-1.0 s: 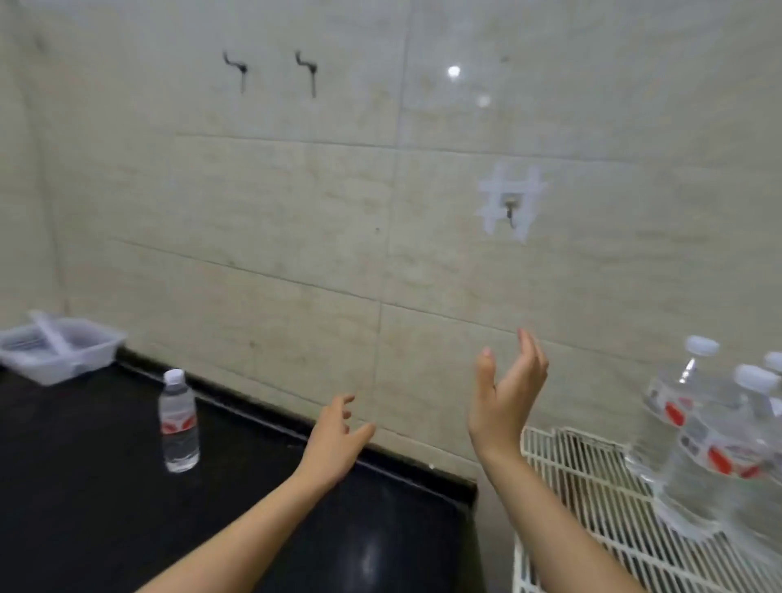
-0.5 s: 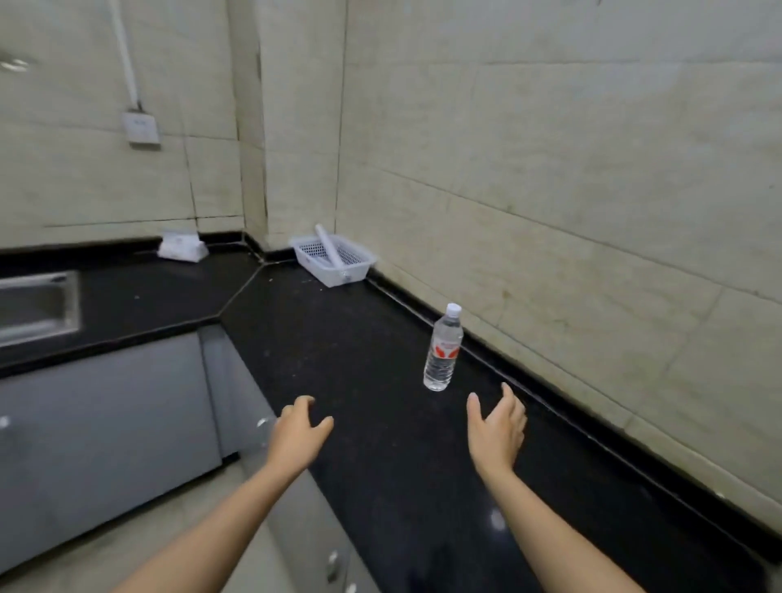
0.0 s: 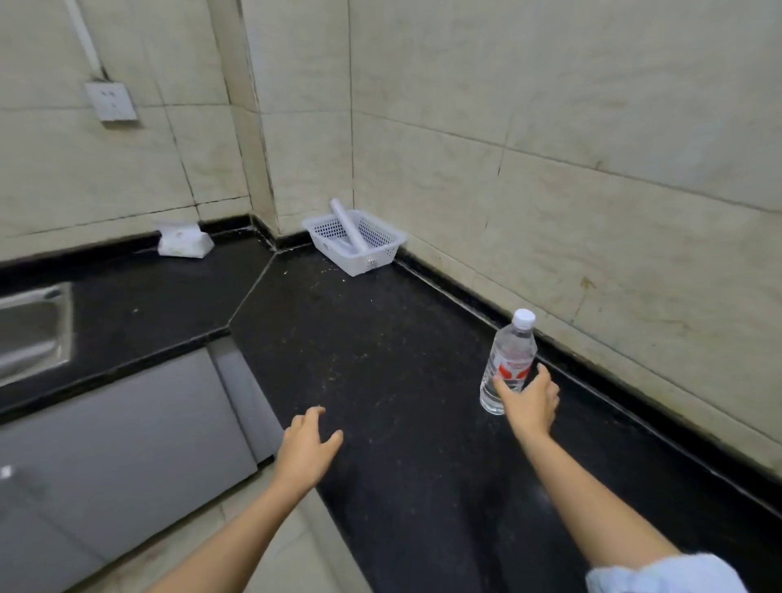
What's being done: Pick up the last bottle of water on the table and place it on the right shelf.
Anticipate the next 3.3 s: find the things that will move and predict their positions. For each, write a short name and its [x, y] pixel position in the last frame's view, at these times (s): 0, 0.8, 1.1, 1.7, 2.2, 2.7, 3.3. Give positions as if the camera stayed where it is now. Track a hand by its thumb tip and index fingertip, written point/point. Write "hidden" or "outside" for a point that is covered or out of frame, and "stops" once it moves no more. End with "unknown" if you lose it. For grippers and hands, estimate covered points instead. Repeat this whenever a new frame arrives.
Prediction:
clear water bottle with white cap and red label: [508, 364] [505, 389] [488, 445] outside hidden hidden hidden
left hand: [337, 426]/[320, 406] [373, 384]/[366, 372] [368, 417]/[369, 402] [439, 574]/[459, 541] unknown
right hand: [494, 379]/[539, 368] [482, 371]/[526, 369] [456, 419]/[513, 426] outside unknown

